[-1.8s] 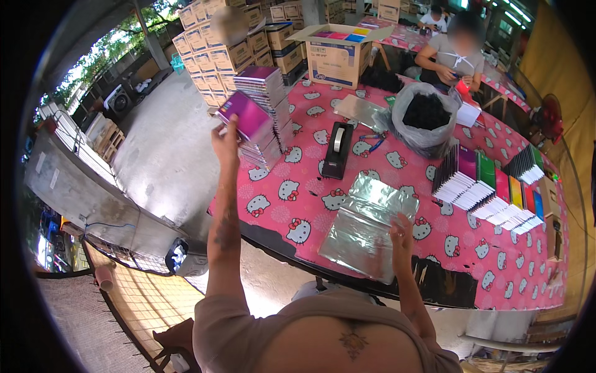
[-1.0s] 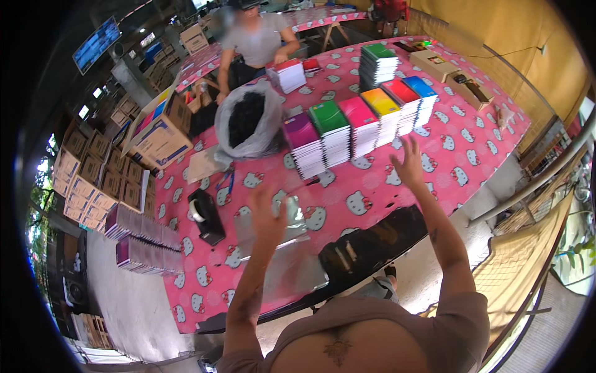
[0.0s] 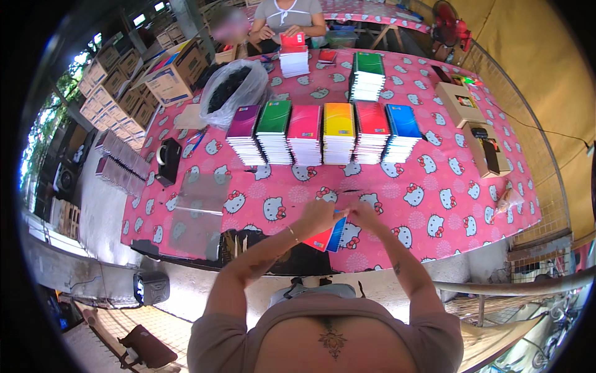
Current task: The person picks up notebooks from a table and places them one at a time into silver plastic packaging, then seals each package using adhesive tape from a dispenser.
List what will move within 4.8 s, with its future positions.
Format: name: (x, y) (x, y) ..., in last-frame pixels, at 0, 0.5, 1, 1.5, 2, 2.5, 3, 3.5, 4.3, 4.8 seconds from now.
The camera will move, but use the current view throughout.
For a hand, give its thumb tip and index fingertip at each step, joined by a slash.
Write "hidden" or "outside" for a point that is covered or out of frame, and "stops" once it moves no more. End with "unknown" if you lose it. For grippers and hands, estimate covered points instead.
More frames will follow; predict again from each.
yellow spiral notebook: (339, 119) (343, 143) (334, 230) (338, 226) hidden hidden hidden hidden hidden hidden
pink spiral notebook: (304, 121) (305, 125) (324, 204) (317, 227) hidden hidden hidden hidden hidden hidden
red spiral notebook: (372, 118) (372, 118) (372, 118) (370, 115) (337, 230) (341, 225) (341, 225) (341, 225) hidden hidden
green spiral notebook: (274, 117) (274, 117) (274, 117) (273, 115) (318, 233) (320, 228) (320, 228) hidden hidden hidden
green spiral notebook: hidden hidden hidden hidden (275, 116) (277, 119) (274, 120) (308, 244) (308, 244) (258, 270)
yellow spiral notebook: hidden hidden (341, 120) (341, 120) (341, 120) (341, 120) (362, 131) (344, 218) (345, 213) (310, 197)
purple spiral notebook: (243, 121) (243, 121) (243, 121) (243, 121) (243, 121) (243, 121) (243, 121) (261, 121) (328, 227) (307, 218)
left hand: (341, 211)/(330, 207) (293, 145)/(294, 132) (310, 232)/(320, 222) (271, 135)/(276, 119) (327, 209)/(324, 206) (274, 137)/(276, 127) (264, 138)/(266, 126) (278, 158)/(270, 138) (329, 216)/(334, 201) (283, 247)/(284, 224)
right hand: (352, 213)/(348, 210) (361, 164)/(359, 151) (354, 218)/(343, 215) (377, 137)/(369, 123) (351, 221)/(341, 217) (314, 146)/(310, 126) (364, 164)/(362, 148) (355, 224)/(360, 218) (346, 217)/(338, 219) (310, 218)/(308, 218)

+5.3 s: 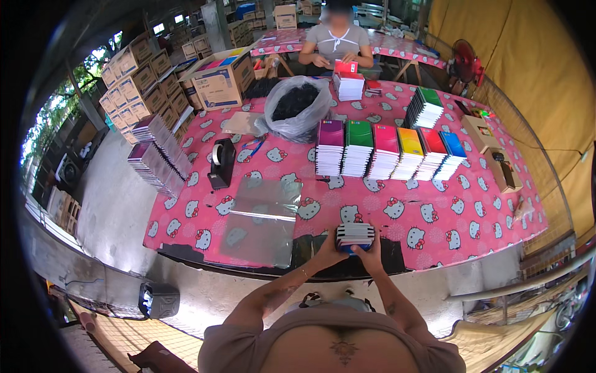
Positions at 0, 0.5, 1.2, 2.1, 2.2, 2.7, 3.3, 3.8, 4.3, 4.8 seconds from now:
stack of assorted spiral notebooks: (355, 237) (351, 241) (362, 242) (252, 213) (265, 210) (264, 209) (261, 209) stops
clear silvery plastic wrapping sheet: (262, 220) (262, 220) (262, 220) (262, 220) (262, 220) (262, 220) (259, 215) (258, 213) (259, 213) (254, 208)
left hand: (351, 253)/(344, 227) (345, 259)/(341, 229) (361, 256)/(356, 220) (247, 205)/(252, 210) (259, 203)/(259, 211) (253, 197)/(248, 211) (246, 245)/(245, 241) (244, 247)/(244, 244) (244, 244)/(245, 241) (239, 211)/(242, 213)
right hand: (351, 249)/(369, 221) (343, 257)/(355, 233) (345, 255)/(353, 230) (291, 221)/(294, 211) (295, 222)/(297, 210) (287, 210)/(289, 212) (288, 253)/(287, 248) (286, 246)/(287, 242) (283, 247)/(284, 242) (265, 230)/(264, 213)

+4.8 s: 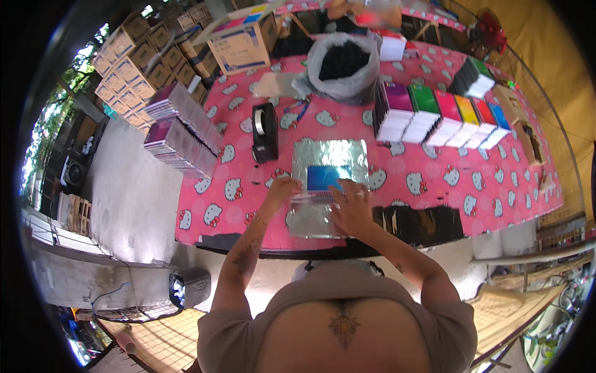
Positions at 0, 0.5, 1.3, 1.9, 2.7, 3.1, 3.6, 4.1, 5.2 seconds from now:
left hand: (297, 183)/(300, 185) (328, 149)/(327, 145) (331, 152)/(332, 146) (330, 185)/(332, 179) (262, 145)/(261, 146) (257, 155)/(255, 157) (331, 184)/(320, 186) (336, 190)/(335, 178) (265, 158)/(263, 155)
right hand: (338, 205)/(337, 186) (324, 211)/(323, 190) (328, 207)/(323, 189) (327, 206)/(327, 186) (344, 198)/(341, 186) (343, 199)/(340, 186) (342, 200)/(341, 187) (341, 150)/(334, 153) (327, 193)/(324, 176)

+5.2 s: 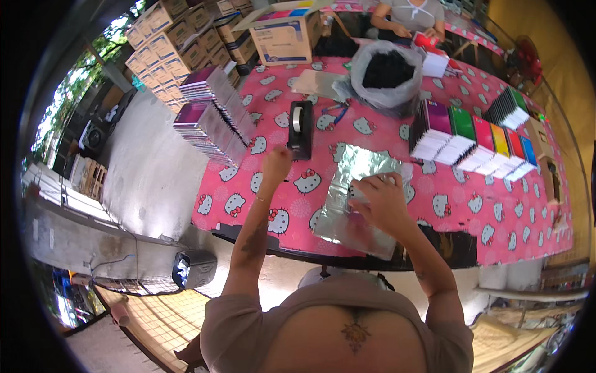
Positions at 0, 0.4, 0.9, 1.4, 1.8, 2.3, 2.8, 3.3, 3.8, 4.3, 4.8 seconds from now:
stack of assorted spiral notebooks: (365, 198) (354, 198) (360, 200) (358, 202) (361, 206) (363, 198) (360, 199) (361, 199) (365, 197) (362, 205) (367, 213)
clear silvery plastic wrapping sheet: (365, 198) (354, 198) (360, 198) (358, 200) (361, 204) (363, 197) (360, 197) (361, 199) (365, 197) (362, 205) (367, 211)
left hand: (291, 158)/(289, 154) (342, 184)/(350, 174) (364, 183)/(371, 169) (351, 188)/(353, 172) (352, 201)/(357, 187) (334, 163)/(325, 152) (283, 151)/(285, 153) (358, 180)/(356, 171) (368, 194)/(366, 166) (342, 207)/(333, 188) (288, 147)/(286, 144)
right hand: (353, 204)/(353, 186) (348, 205)/(351, 188) (368, 216)/(364, 196) (364, 191)/(360, 168) (368, 201)/(367, 191) (365, 186)/(373, 170) (366, 186)/(374, 173) (367, 187)/(376, 173) (376, 186)/(380, 176) (369, 210)/(367, 194) (369, 207)/(371, 191)

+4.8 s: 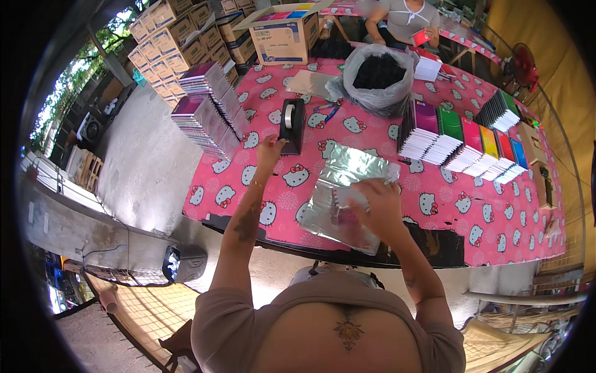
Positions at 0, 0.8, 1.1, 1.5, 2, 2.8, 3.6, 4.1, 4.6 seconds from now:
stack of assorted spiral notebooks: (351, 205) (334, 205) (343, 208) (365, 206) (371, 210) (370, 210) (363, 207) (359, 203) (363, 198)
clear silvery plastic wrapping sheet: (351, 203) (335, 203) (343, 207) (365, 204) (372, 208) (370, 210) (363, 205) (359, 201) (363, 197)
left hand: (281, 142)/(279, 139) (326, 191)/(333, 179) (330, 193)/(337, 187) (342, 179)/(350, 171) (348, 192)/(356, 187) (344, 205)/(345, 182) (344, 192)/(344, 176) (283, 135)/(279, 136) (276, 146)/(271, 145)
right hand: (354, 199)/(356, 183) (336, 206)/(340, 192) (351, 204)/(361, 183) (356, 222)/(357, 196) (353, 227)/(350, 206) (349, 198)/(349, 182) (355, 196)/(360, 181) (354, 195)/(352, 179) (355, 195)/(359, 176)

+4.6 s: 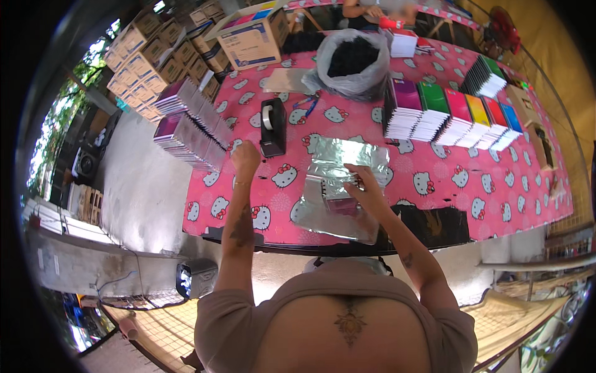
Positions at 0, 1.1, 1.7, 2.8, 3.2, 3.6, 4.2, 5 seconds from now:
stack of assorted spiral notebooks: (341, 195) (248, 192) (155, 119) (252, 80) stops
clear silvery plastic wrapping sheet: (341, 193) (248, 192) (155, 119) (252, 80) stops
blue spiral notebook: (510, 117) (510, 117) (510, 117) (522, 120) (496, 196) stops
red spiral notebook: (495, 112) (495, 112) (495, 112) (517, 113) (543, 166) (541, 199) (541, 199) hidden
pink spiral notebook: (458, 105) (458, 105) (458, 105) (458, 105) (458, 105) (462, 106) (469, 197) (479, 195)
green spiral notebook: (432, 97) (432, 97) (432, 97) (432, 97) (432, 97) (432, 97) (490, 183) (551, 197)
yellow spiral notebook: (477, 110) (477, 110) (477, 110) (477, 110) (477, 110) (477, 110) (477, 110) (481, 138)
pink spiral notebook: hidden hidden hidden hidden hidden hidden (468, 109) (486, 123)
left hand: (262, 147)/(257, 147) (282, 195)/(267, 175) (149, 124)/(159, 137) (499, 129)/(501, 118) (504, 151)/(502, 147) (456, 143)/(455, 137) (474, 162)/(465, 157) (466, 145)/(471, 129)
right hand: (346, 186)/(347, 166) (339, 200)/(349, 167) (355, 215)/(367, 190) (517, 136)/(518, 127) (475, 209)/(474, 201) (474, 129)/(475, 117) (474, 205)/(472, 199) (486, 159)/(487, 150)

